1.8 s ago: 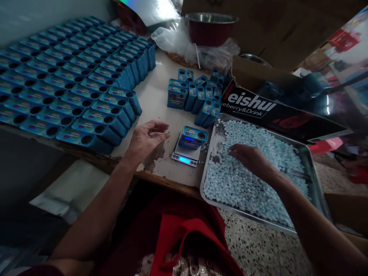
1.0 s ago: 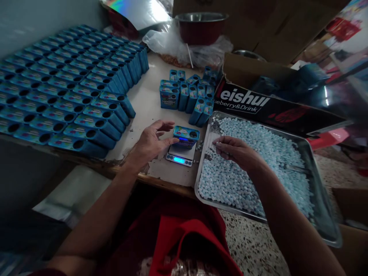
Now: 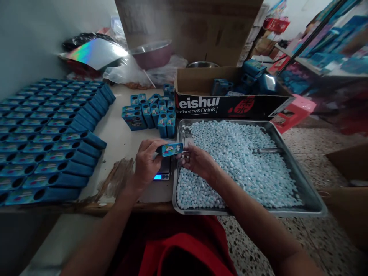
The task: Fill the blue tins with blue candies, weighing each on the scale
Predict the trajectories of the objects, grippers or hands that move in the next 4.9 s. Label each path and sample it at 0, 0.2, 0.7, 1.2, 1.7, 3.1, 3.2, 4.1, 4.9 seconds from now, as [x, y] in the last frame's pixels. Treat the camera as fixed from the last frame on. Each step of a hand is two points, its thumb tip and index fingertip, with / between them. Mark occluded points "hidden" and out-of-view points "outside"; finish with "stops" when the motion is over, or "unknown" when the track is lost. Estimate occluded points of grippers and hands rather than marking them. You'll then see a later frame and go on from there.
blue candy tin: [171, 150] [162, 146] [98, 116] [86, 125] [75, 133] stops
blue candy tin: [134, 120] [134, 120] [134, 120] [134, 120] [129, 126] [156, 158] stops
handful of blue candies: hidden hidden hidden hidden hidden hidden hidden [165, 145] [159, 138]
left hand: [163, 151]/[169, 145] [162, 152]/[157, 143] [108, 123]/[104, 108] unknown
right hand: [185, 144]/[182, 149] [187, 141]/[184, 149] [189, 150]/[192, 146] [190, 148]/[194, 143] [199, 139]/[204, 135] unknown

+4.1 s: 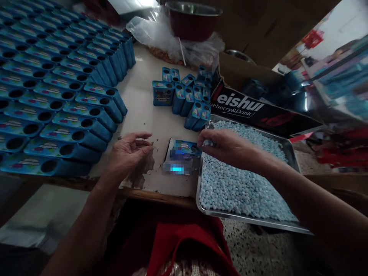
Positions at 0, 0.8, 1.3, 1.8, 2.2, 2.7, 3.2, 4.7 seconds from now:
blue candy tin: [185, 150] [185, 150] [185, 150] [185, 150] [185, 150] [185, 150] [185, 150] [125, 93]
blue candy tin: [202, 117] [202, 117] [202, 117] [202, 117] [202, 117] [202, 117] [202, 117] [197, 127]
handful of blue candies: [208, 143] [210, 135] [222, 147] [207, 141] [203, 142] hidden hidden hidden
left hand: [156, 147]/[150, 135] [153, 150]/[147, 135] [160, 153]/[157, 141] [163, 153]/[158, 140] [160, 152]/[155, 138] [160, 152]/[157, 138] [172, 156]/[166, 137] [126, 92]/[133, 86]
right hand: [203, 148]/[200, 149] [200, 143]/[202, 142] [220, 146]/[219, 144] [198, 149]/[197, 148] [205, 147]/[194, 145] [208, 138]/[207, 140] [201, 144]/[206, 148] [203, 130]/[210, 132]

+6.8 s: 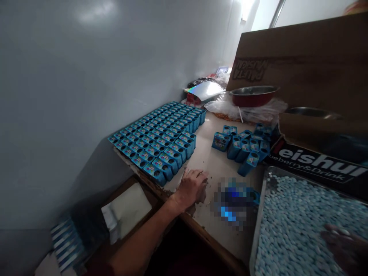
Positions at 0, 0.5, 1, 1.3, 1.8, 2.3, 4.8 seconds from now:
handful of blue candies: hidden hidden [291, 206] [293, 213] [290, 209] [287, 204] [295, 199]

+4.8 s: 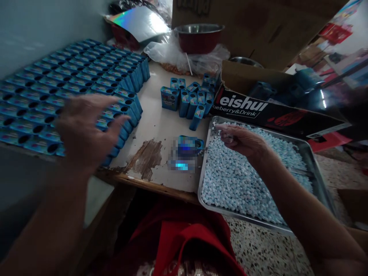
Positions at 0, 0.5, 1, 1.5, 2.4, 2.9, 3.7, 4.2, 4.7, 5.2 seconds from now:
blue candy tin: [190, 146] [189, 140] [136, 80] [140, 96] [137, 95] stops
blue candy tin: [197, 117] [195, 116] [194, 133] [190, 145] stops
right hand: [221, 130]/[217, 127] [208, 113]/[203, 108] [201, 131]/[205, 136] [200, 146]/[200, 146] [202, 142]/[199, 140] [203, 138]/[198, 139] [202, 134]/[202, 130] [226, 164]/[224, 155] [228, 155]/[227, 154] [200, 143]/[194, 142]

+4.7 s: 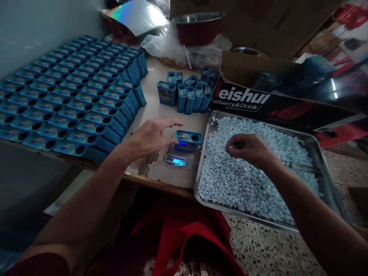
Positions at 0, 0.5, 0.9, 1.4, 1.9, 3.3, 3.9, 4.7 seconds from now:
blue candy tin: [187, 141] [187, 141] [187, 141] [187, 141] [188, 140] [141, 58] [139, 87] [133, 85]
blue candy tin: [190, 100] [190, 100] [190, 100] [190, 100] [190, 100] [190, 100] [183, 131] [185, 142]
left hand: [180, 141]/[183, 125] [173, 138]/[175, 124] [169, 138]/[174, 124] [182, 140]/[184, 123] [180, 145]/[190, 127] [144, 59]/[145, 46] [144, 89]/[144, 79] [158, 136]/[164, 124]
right hand: [226, 151]/[225, 150] [195, 139]/[189, 138] [206, 127]/[202, 128] [222, 157]/[218, 157] [221, 149]/[220, 146] [195, 98]/[188, 95] [184, 133]/[192, 130] [221, 163]/[216, 158]

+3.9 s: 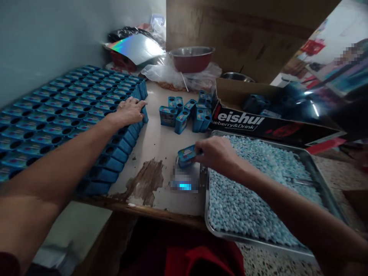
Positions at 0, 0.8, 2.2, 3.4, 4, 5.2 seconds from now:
blue candy tin: [189, 155] [192, 167] [192, 167] [192, 167] [141, 74] hidden
blue candy tin: [182, 121] [182, 121] [182, 121] [182, 121] [181, 121] [193, 168]
left hand: [147, 113]/[146, 104] [164, 162]/[169, 148] [175, 170]/[178, 150] [193, 170]/[195, 148] [152, 75]/[147, 63] [173, 155]/[174, 137]
right hand: [190, 157]/[197, 153] [228, 184]/[221, 179] [213, 158]/[212, 153] [224, 155]/[221, 149] [188, 117]/[185, 117] [224, 180]/[218, 171]

